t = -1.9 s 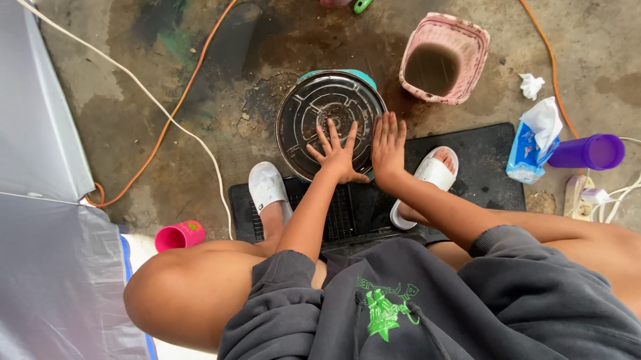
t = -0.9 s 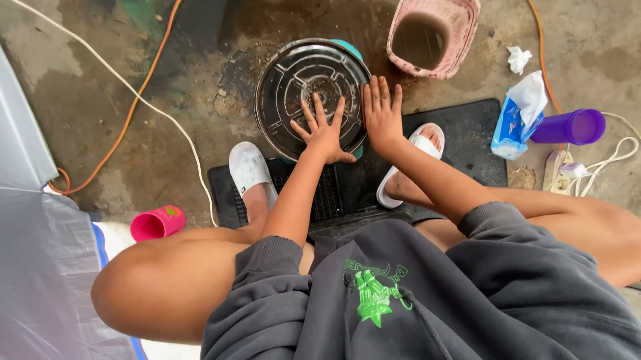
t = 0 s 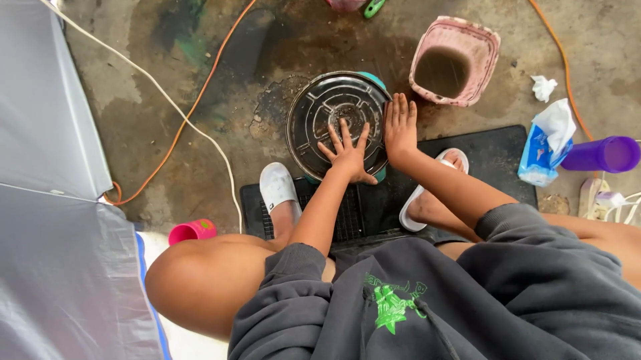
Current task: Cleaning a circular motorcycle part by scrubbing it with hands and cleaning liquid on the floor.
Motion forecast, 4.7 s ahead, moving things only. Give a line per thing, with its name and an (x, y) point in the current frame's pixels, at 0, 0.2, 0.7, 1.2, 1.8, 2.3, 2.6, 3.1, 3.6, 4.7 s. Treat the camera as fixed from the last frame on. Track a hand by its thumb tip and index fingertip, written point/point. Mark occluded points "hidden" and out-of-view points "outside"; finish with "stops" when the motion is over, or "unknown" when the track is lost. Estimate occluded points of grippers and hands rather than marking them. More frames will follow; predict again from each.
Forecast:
left hand: (374, 182)/(364, 124) (374, 183)/(365, 124) (375, 185)/(368, 127) (372, 186)/(367, 128) (372, 186)/(365, 128) (371, 183)/(363, 127) (366, 180)/(355, 129) (367, 169)/(353, 127) (367, 172)/(360, 129) (361, 160)/(329, 118)
right hand: (395, 137)/(390, 104) (396, 131)/(389, 100) (418, 128)/(381, 88) (416, 178)/(392, 136) (422, 130)/(383, 93) (384, 165)/(380, 137) (357, 187)/(377, 133) (369, 159)/(383, 125) (368, 159)/(383, 125) (349, 146)/(343, 124)

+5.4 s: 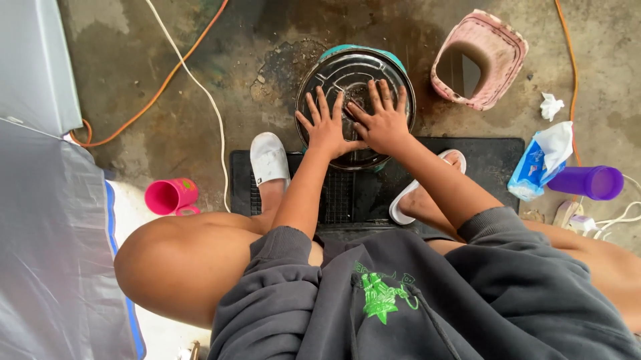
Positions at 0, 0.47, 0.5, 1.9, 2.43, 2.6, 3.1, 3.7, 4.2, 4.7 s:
round black metal motorcycle cover: (356, 108) (357, 109) (357, 109) (352, 107) (349, 104) (350, 112) (352, 109) (343, 120) stops
left hand: (364, 144)/(339, 91) (354, 142)/(339, 92) (355, 143)/(339, 92) (363, 144)/(334, 90) (363, 143)/(336, 87) (363, 146)/(337, 92) (364, 144)/(338, 89) (351, 158)/(337, 92) (343, 160)/(337, 91) (342, 158)/(338, 87)
right hand: (355, 127)/(352, 106) (350, 129)/(355, 105) (349, 126)/(355, 102) (377, 134)/(406, 103) (367, 136)/(400, 93) (371, 131)/(401, 88) (370, 138)/(402, 89) (364, 155)/(392, 106) (359, 160)/(386, 112) (352, 167)/(377, 119)

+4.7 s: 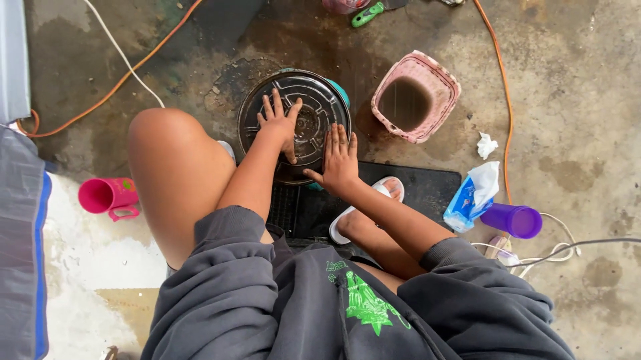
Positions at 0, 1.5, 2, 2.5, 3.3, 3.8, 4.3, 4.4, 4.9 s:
round black metal motorcycle cover: (294, 126) (293, 116) (296, 107) (292, 110) stops
left hand: (294, 164)/(297, 98) (308, 151)/(293, 87) stops
right hand: (303, 173)/(330, 132) (340, 131)/(343, 106) (331, 135)/(329, 109) (337, 139)/(336, 108) (371, 132)/(337, 94) (367, 132)/(325, 98) (365, 136)/(324, 105) (364, 134)/(322, 99) (369, 132)/(334, 95)

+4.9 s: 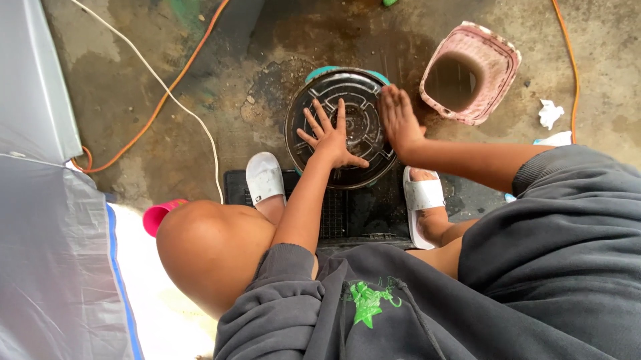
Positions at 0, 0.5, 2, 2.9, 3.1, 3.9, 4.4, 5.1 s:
right hand: (427, 132)/(384, 99) (396, 112)/(382, 83) (418, 132)/(375, 102) (379, 133)/(362, 114) (376, 146)/(362, 127) (376, 139)/(364, 119) (376, 149)/(365, 124) (395, 132)/(372, 121)

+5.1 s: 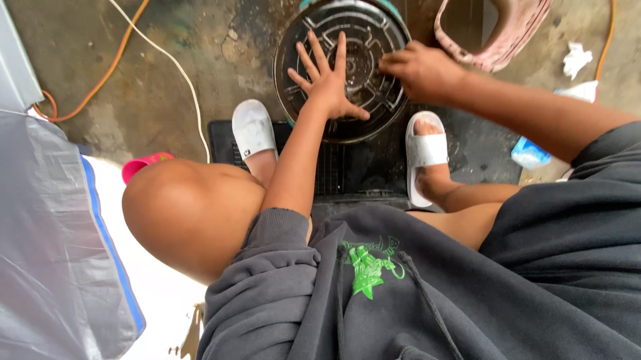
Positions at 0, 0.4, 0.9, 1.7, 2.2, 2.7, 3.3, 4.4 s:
right hand: (406, 77)/(381, 64) (405, 82)/(376, 77) (393, 91)/(374, 82) (388, 66)/(373, 66) (391, 52)/(376, 43) (380, 71)/(379, 68) (378, 68)/(375, 64) (371, 78)/(366, 74)

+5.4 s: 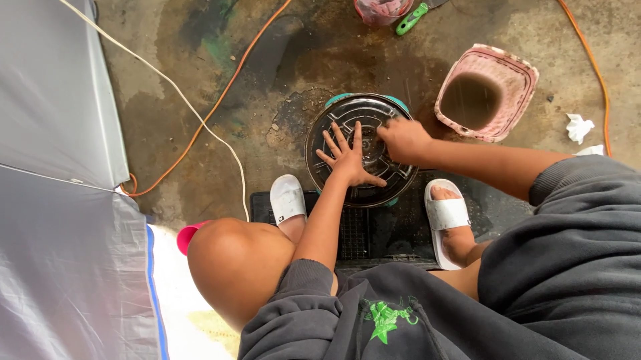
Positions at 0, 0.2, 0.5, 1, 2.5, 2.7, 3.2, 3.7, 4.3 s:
right hand: (391, 142)/(387, 136) (391, 150)/(385, 149) (386, 152)/(383, 151) (389, 142)/(386, 141) (385, 153)/(380, 149) (393, 131)/(390, 129) (396, 137)/(385, 139) (391, 152)/(387, 147) (395, 146)/(386, 144)

